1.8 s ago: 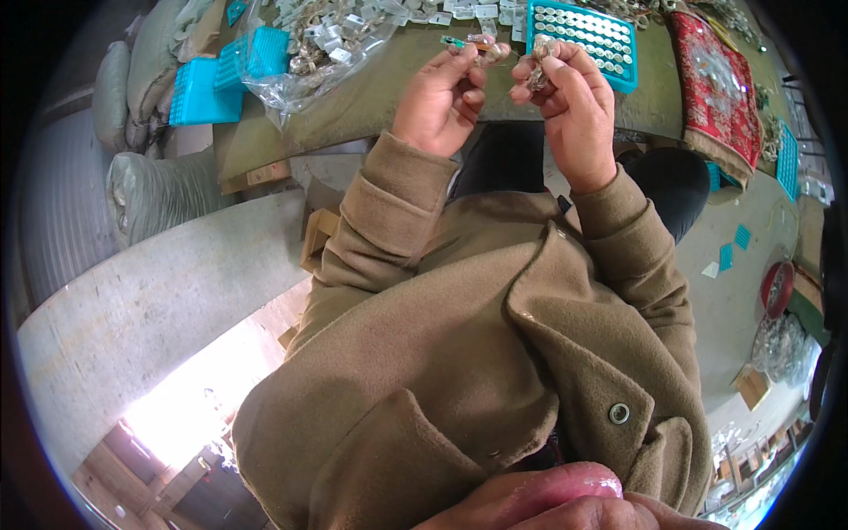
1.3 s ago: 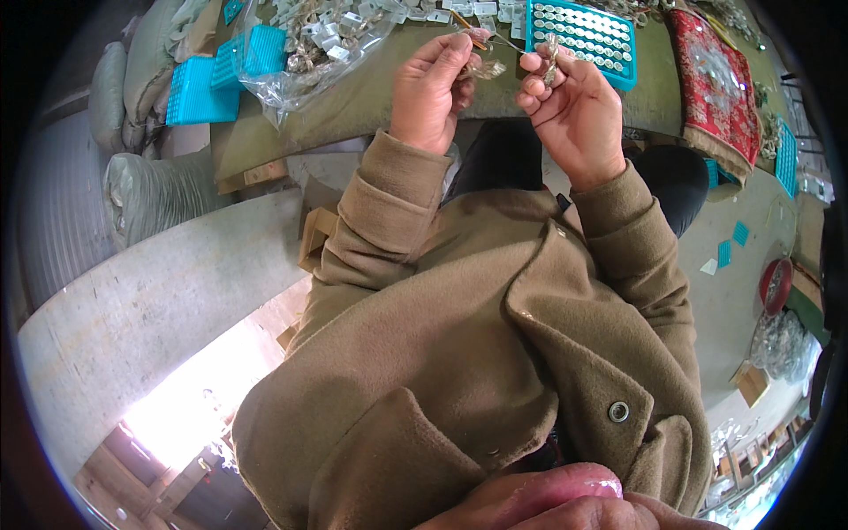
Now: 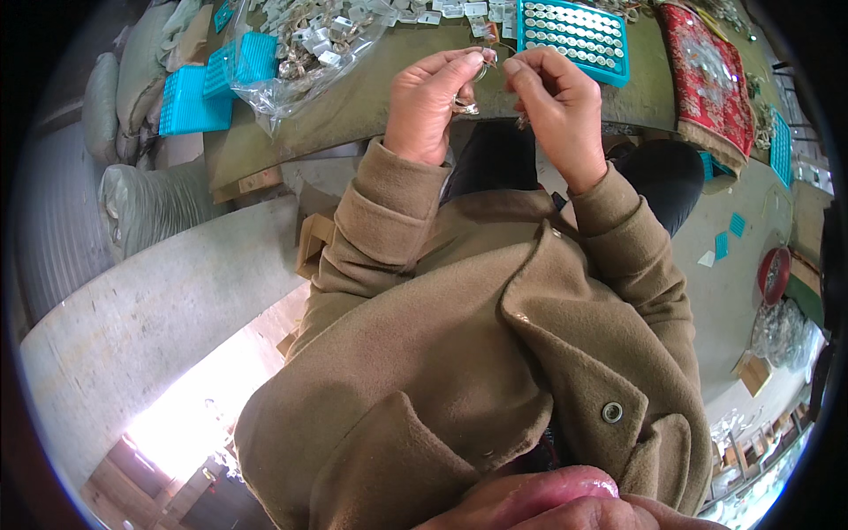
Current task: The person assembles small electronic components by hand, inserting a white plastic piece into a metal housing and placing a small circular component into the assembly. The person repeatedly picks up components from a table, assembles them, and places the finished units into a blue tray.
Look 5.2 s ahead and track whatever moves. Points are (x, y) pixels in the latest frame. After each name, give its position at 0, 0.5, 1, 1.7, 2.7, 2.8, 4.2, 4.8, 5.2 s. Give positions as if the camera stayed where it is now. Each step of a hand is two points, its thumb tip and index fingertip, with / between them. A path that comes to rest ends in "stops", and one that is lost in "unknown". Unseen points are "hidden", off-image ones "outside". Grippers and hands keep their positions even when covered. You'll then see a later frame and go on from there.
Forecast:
coiled LED wire with small circuit board: (464, 105) (483, 111) (453, 123) (438, 138) (428, 134) (425, 135) hidden hidden (424, 127)
coiled LED wire with small circuit board: (522, 114) (529, 126) (536, 129) (540, 128) (477, 47) (475, 42) (492, 34) (506, 40) (500, 36)
left hand: (474, 57)/(488, 55) (490, 65)/(498, 50) (474, 56)/(493, 79) (477, 61)/(500, 87) (469, 61)/(485, 65) (470, 65)/(483, 69) (438, 67)/(457, 69) (463, 64)/(473, 64) (437, 55)/(453, 63)
right hand: (509, 68)/(510, 60) (516, 60)/(507, 51) (513, 69)/(501, 60) (518, 60)/(503, 60) (506, 52)/(470, 68) (505, 51)/(466, 63) (492, 46)/(472, 43) (506, 50)/(489, 49) (492, 54)/(484, 50)

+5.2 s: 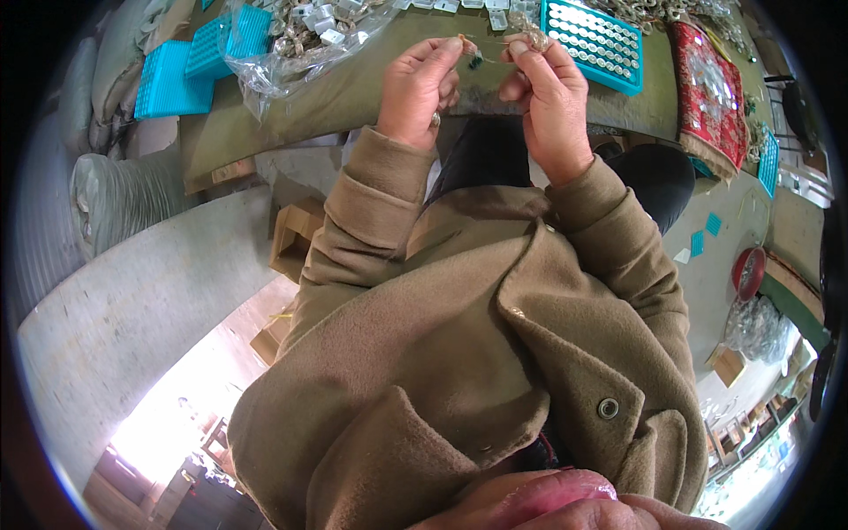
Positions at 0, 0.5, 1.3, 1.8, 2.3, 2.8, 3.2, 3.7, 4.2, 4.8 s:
coiled LED wire with small circuit board: (436, 118) (409, 113) (423, 116) (432, 118) (422, 109) (408, 107) hidden hidden hidden hidden
coiled LED wire with small circuit board: (527, 33) (473, 114) (497, 114) (534, 98) (508, 79) (507, 53) (506, 34) (497, 49) (523, 74) (585, 76)
left hand: (457, 44)/(472, 54) (443, 42)/(453, 53) (467, 47)/(474, 57) (471, 44)/(481, 57) (471, 44)/(471, 60) (464, 46)/(466, 41) (487, 73)/(492, 61) (459, 37)/(449, 29) (510, 88)/(522, 48) (561, 85)/(562, 74)
right hand: (516, 50)/(508, 45) (493, 95)/(480, 92) (508, 50)/(484, 45) (519, 44)/(493, 36) (522, 65)/(491, 58) (532, 47)/(508, 57) (512, 52)/(485, 50) (493, 73)/(481, 73) (531, 81)/(513, 62) (610, 74)/(595, 53)

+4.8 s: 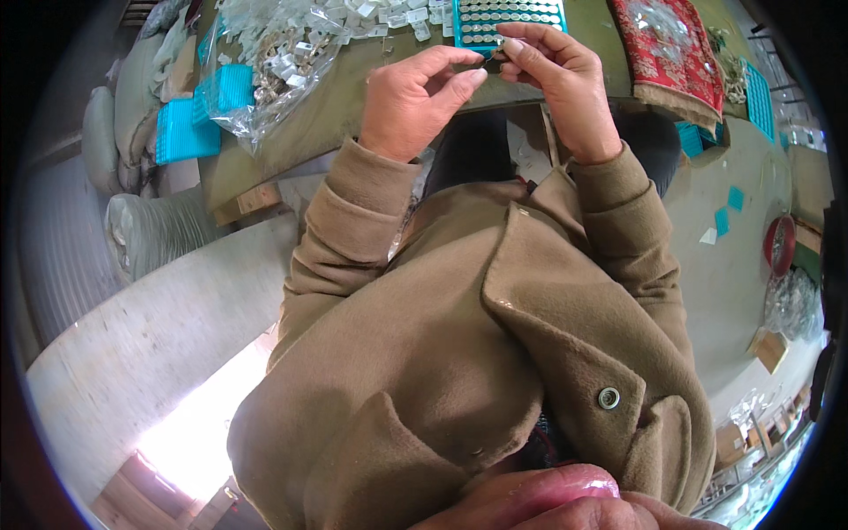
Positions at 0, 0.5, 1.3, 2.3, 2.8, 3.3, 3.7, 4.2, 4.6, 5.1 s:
coiled LED wire with small circuit board: (493, 57) (489, 117) (503, 104) (493, 98) (499, 118) (502, 120) (505, 121) (516, 125) (515, 113) (493, 121)
small white plastic battery case: hidden hidden hidden outside (485, 47) (473, 37) (482, 39) (480, 45) (455, 49) (447, 53)
left hand: (472, 73)/(473, 62) (501, 68)/(502, 72) (502, 79)/(507, 78) (396, 7)/outside (467, 70)/(476, 50) (462, 61)/(471, 40) (470, 62)/(475, 37) (474, 62)/(478, 50) (440, 52)/(459, 49) (426, 54)/(443, 51)
right hand: (514, 46)/(498, 31) (519, 47)/(510, 40) (534, 50)/(533, 49) (501, 55)/(503, 50) (487, 65)/(488, 65) (500, 62)/(493, 64) (492, 67)/(489, 67) (491, 74)/(487, 64) (498, 73)/(496, 58) (488, 86)/(486, 79)

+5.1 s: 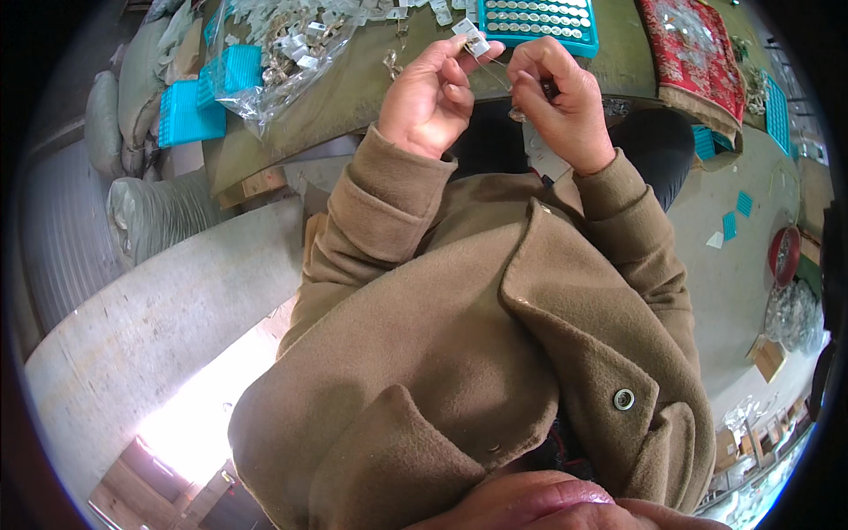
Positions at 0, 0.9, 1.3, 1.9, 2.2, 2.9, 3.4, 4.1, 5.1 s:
coiled LED wire with small circuit board: (518, 113) (529, 90) (530, 76) (519, 81) (509, 85) (526, 91) (542, 95) (550, 92) (528, 101)
small white plastic battery case: (472, 38) (470, 47) (475, 28) (472, 36) (485, 30) (515, 32) (528, 30) (541, 26) (543, 38)
silver button cell battery: hidden hidden hidden hidden hidden (584, 24) (567, 17) (553, 35) (541, 55)
left hand: (449, 38)/(468, 37) (472, 59)/(482, 60) (478, 41)/(488, 42) (470, 44)/(483, 48) (475, 41)/(492, 42) (502, 44)/(521, 46) (515, 40)/(532, 41) (534, 43)/(545, 39) (536, 55)/(538, 41)
right hand: (515, 76)/(514, 68) (536, 14)/(520, 27) outside/(524, 8) outside outside/(556, 8) (593, 20)/(592, 13) (577, 22)/(576, 12) (560, 40)/(567, 26) (558, 46)/(563, 42)

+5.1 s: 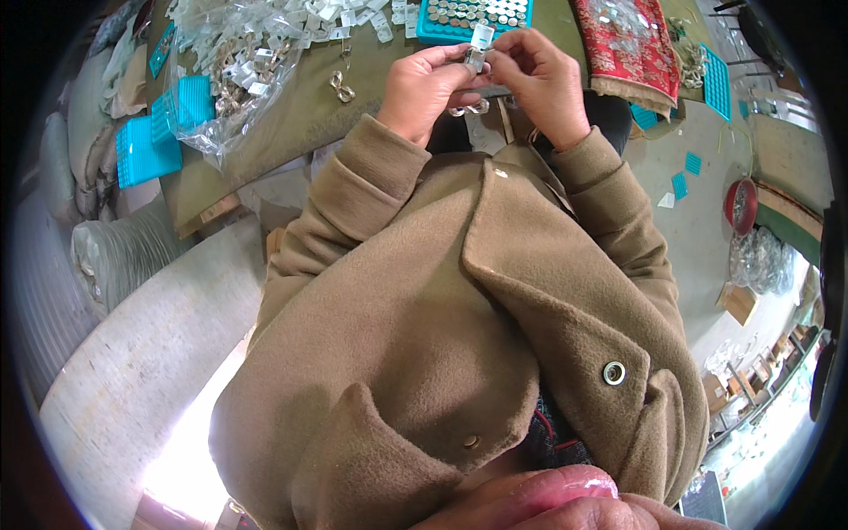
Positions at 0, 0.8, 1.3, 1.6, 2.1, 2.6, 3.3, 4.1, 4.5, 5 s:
coiled LED wire with small circuit board: (468, 107) (466, 110) (478, 99) (484, 85) (480, 86) (485, 111) (479, 105) (510, 124) (513, 131) (530, 131)
small white plastic battery case: (478, 48) (471, 50) (456, 38) (468, 32) (468, 38) (478, 36) (464, 52) (529, 72) (530, 75) (548, 78)
silver button cell battery: hidden (491, 28) (487, 25) (475, 36) hidden hidden hidden hidden hidden hidden
left hand: (472, 64)/(474, 49) (466, 64)/(472, 58) (448, 46)/(461, 51) (460, 45)/(473, 44) (465, 56)/(470, 44) (464, 57)/(479, 51) (443, 45)/(450, 52) (527, 65)/(543, 77) (530, 69)/(543, 82) (547, 71)/(560, 87)
right hand: (492, 55)/(498, 49) (488, 65)/(483, 61) (496, 28)/(495, 23) (487, 39)/(492, 30) (483, 50)/(483, 43) (475, 40)/(473, 49) (468, 69)/(447, 35) (616, 49)/(619, 47) (606, 44)/(613, 44) (617, 53)/(620, 52)

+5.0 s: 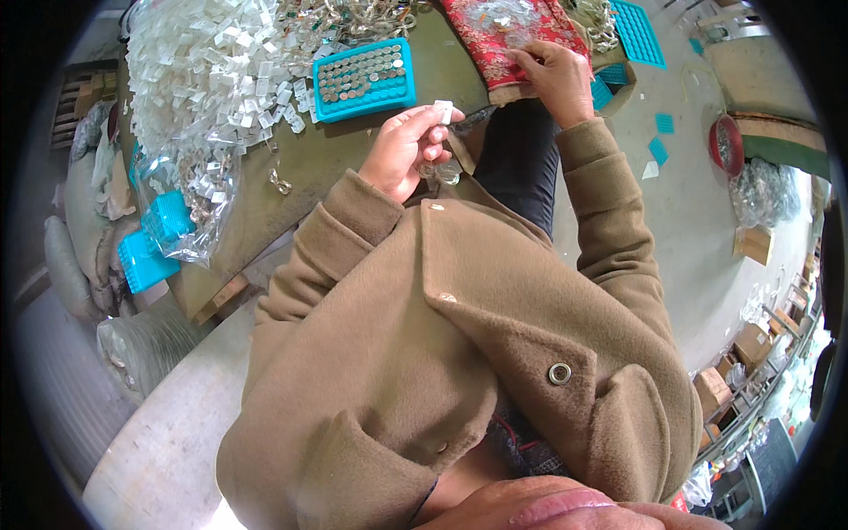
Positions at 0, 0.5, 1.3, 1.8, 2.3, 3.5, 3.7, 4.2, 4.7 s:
coiled LED wire with small circuit board: (280, 180) (280, 180) (280, 180) (280, 180) (280, 180) (281, 173) (281, 172) (295, 180) (302, 180)
coiled LED wire with small circuit board: (441, 171) (474, 139) (484, 98) (501, 104) (484, 109) hidden hidden (317, 210) (334, 197)
small white plastic battery case: (443, 113) (474, 77) (484, 40) (494, 38) (485, 48) hidden hidden hidden hidden
small clear plastic tab: (510, 52) (515, 47) (499, 39) hidden hidden hidden hidden hidden hidden
left hand: (438, 107)/(459, 116) (463, 69)/(490, 79) (471, 38)/(487, 40) (474, 34)/(496, 40) (474, 41)/(489, 48) (281, 155)/(274, 164) (276, 150)/(276, 156) (282, 146)/(292, 142) (290, 130)/(299, 123)
right hand: (511, 53)/(517, 50) (530, 45)/(516, 38) (513, 42)/(512, 34) (515, 32)/(508, 27) (501, 45)/(496, 39) (484, 13)/outside (408, 37)/(393, 19) (282, 119)/(274, 116) (298, 108)/(297, 103)

